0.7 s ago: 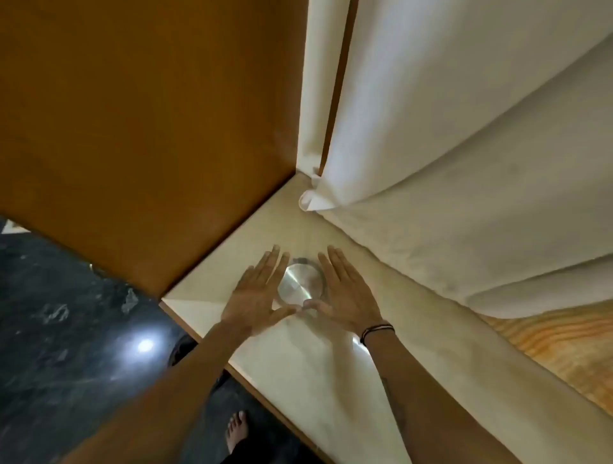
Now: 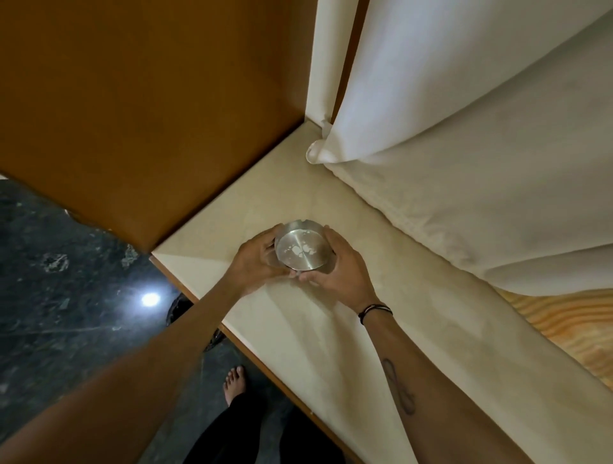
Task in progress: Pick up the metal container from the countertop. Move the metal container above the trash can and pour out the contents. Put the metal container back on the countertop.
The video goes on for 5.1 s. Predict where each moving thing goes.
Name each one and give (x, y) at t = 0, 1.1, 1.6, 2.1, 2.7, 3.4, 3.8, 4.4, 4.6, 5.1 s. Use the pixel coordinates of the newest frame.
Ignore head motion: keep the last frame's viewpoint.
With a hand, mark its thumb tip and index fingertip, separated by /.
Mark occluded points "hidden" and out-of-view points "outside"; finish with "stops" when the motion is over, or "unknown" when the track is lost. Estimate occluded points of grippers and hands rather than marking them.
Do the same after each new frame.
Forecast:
round stainless steel ashtray: (304, 246) (154, 341) (185, 314) (190, 313) (188, 310) (188, 314) (188, 316) (164, 331) (130, 327) (16, 314)
left hand: (295, 281)/(294, 232) (143, 359)/(141, 332) (178, 310)/(180, 309) (178, 312)/(182, 317) (181, 313)/(187, 315) (181, 316)/(190, 317) (179, 318)/(186, 321) (150, 330)/(150, 334) (112, 331)/(113, 329) (14, 357)/(43, 280)
right hand: (299, 275)/(316, 225) (146, 353)/(177, 325) (193, 310)/(199, 314) (190, 322)/(199, 294) (186, 338)/(186, 305) (183, 344)/(183, 312) (184, 346)/(187, 310) (184, 300)/(194, 321) (138, 306)/(157, 312) (18, 351)/(45, 289)

